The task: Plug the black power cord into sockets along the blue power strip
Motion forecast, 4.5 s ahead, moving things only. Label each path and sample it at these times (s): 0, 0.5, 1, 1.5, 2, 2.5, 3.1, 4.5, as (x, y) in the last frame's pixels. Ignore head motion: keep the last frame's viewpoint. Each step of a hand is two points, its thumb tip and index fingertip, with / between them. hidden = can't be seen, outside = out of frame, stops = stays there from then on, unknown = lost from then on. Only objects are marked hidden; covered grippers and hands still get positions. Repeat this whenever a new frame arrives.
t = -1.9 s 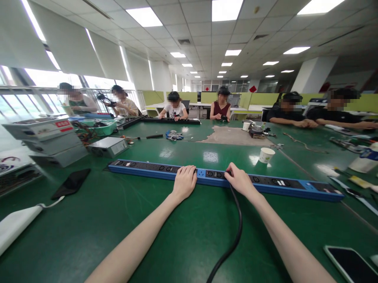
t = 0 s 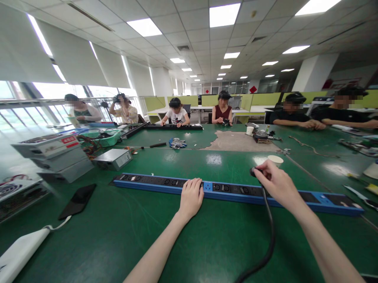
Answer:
black power cord: (272, 224) (284, 233) (267, 228) (252, 219) (247, 214) (239, 216) (239, 215) (287, 240)
right hand: (255, 171)/(258, 172) (260, 185)/(257, 185) (262, 195)/(259, 189) (262, 174)/(263, 177) (256, 180)/(262, 188) (249, 181)/(256, 184) (248, 180)/(255, 186) (297, 187)/(296, 179)

